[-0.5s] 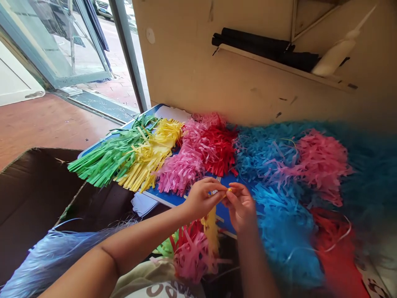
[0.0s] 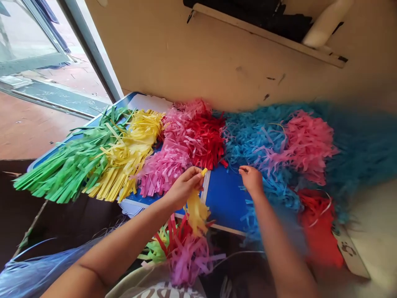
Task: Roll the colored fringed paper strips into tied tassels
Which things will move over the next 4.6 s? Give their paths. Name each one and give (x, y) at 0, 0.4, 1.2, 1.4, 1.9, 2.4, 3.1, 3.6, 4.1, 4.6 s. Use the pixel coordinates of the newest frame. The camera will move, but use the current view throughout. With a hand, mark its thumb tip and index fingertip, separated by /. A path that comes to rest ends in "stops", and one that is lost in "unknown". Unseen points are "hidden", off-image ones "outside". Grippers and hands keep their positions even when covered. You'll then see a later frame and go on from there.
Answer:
yellow fringed paper tassel: (197, 209) (190, 219) (182, 236) (180, 237) (177, 245) (181, 245) (184, 245) (199, 219) (199, 219) (179, 240)
thin white string: (313, 223) (313, 223) (313, 223) (313, 223) (313, 223) (313, 223) (313, 223) (275, 244) (279, 247) (220, 245)
left hand: (206, 173)/(203, 179) (209, 186)/(209, 188) (209, 204)/(209, 206) (211, 207)/(209, 205) (210, 212)/(209, 211) (219, 217)/(217, 210) (222, 212)/(222, 211) (217, 195)/(220, 197) (218, 198)/(213, 195) (199, 209)/(198, 204)
right hand: (237, 168)/(236, 169) (237, 171)/(237, 173) (216, 205)/(219, 202) (215, 206)/(219, 203) (215, 212)/(215, 209) (219, 213)/(218, 213) (228, 213)/(226, 212) (315, 194)/(312, 193) (319, 207)/(307, 203) (204, 222)/(197, 232)

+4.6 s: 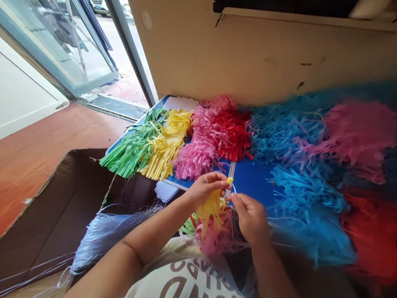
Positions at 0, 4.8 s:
yellow fringed paper tassel: (212, 206) (201, 225)
left hand: (229, 183)/(226, 182) (145, 109)/(144, 106)

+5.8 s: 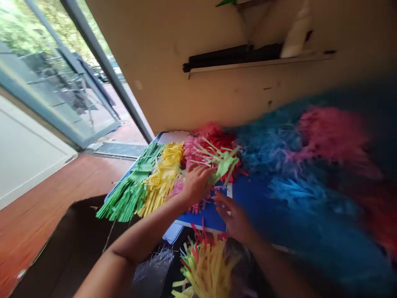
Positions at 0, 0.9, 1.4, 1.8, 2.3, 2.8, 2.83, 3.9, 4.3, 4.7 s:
light green fringed paper tassel: (222, 161) (242, 198) (242, 197) (244, 197) (239, 195) (220, 191) (222, 190) (245, 205) stops
left hand: (212, 177)/(213, 171) (254, 215)/(260, 197) (228, 206)/(231, 189) (232, 195)/(235, 184) (228, 190)/(235, 178) (206, 194)/(215, 179) (208, 194)/(217, 181) (228, 211)/(236, 203) (230, 212)/(236, 209) (232, 202)/(228, 206)

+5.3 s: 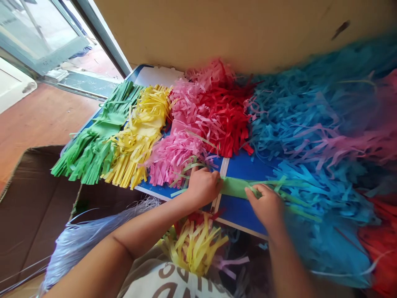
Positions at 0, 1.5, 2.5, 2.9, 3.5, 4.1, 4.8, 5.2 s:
left hand: (220, 181)/(214, 182) (222, 186)/(221, 184) (220, 177)/(212, 180) (225, 181)/(224, 180) (225, 179)/(221, 181) (218, 184)/(214, 182) (220, 183)/(220, 182) (228, 187)/(222, 187)
right hand: (247, 188)/(251, 194) (242, 192)/(237, 187) (246, 184)/(251, 193) (248, 187)/(248, 187) (240, 184)/(240, 184) (249, 189)/(250, 194) (247, 187)/(247, 188) (241, 185)/(242, 189)

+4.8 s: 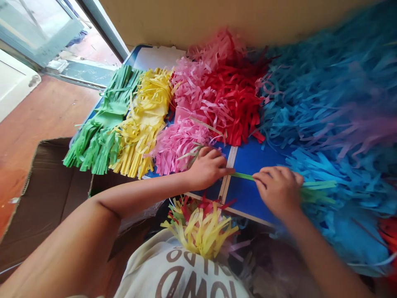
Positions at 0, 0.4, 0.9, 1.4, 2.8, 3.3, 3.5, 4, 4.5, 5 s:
light green fringed paper tassel: (243, 176) (243, 176) (241, 175) (240, 175) (218, 250) (212, 227) (204, 217) (203, 229) (206, 250) (210, 253)
left hand: (228, 172)/(227, 171) (237, 176)/(230, 177) (228, 174)/(225, 173) (225, 168)/(222, 168) (239, 219)/(240, 213) (222, 183)/(224, 181) (217, 170)/(216, 173) (226, 199)/(230, 193) (238, 231)/(236, 226) (238, 239)/(239, 225)
right hand: (257, 176)/(256, 178) (251, 174)/(251, 178) (254, 177)/(250, 179) (257, 176)/(257, 179) (246, 226)/(248, 211) (267, 152)/(255, 155) (273, 130)/(273, 135) (247, 191)/(252, 183) (244, 223)/(254, 220) (241, 227)/(239, 226)

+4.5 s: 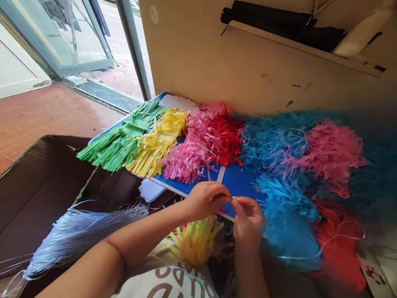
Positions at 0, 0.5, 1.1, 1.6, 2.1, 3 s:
light green fringed paper tassel: (208, 219) (212, 215) (213, 217) (223, 213) (222, 210) (187, 224)
thin white string: (318, 252) (318, 252) (318, 252) (299, 252) (286, 250) (221, 222)
left hand: (230, 198)/(228, 199) (230, 203)/(230, 198) (236, 202)/(236, 203) (238, 197)/(239, 199) (239, 194)/(235, 194) (203, 199)/(202, 199)
right hand: (232, 200)/(237, 201) (231, 199)/(230, 202) (239, 204)/(235, 202) (353, 221)/(344, 219) (369, 233)/(360, 231) (212, 211)/(206, 216)

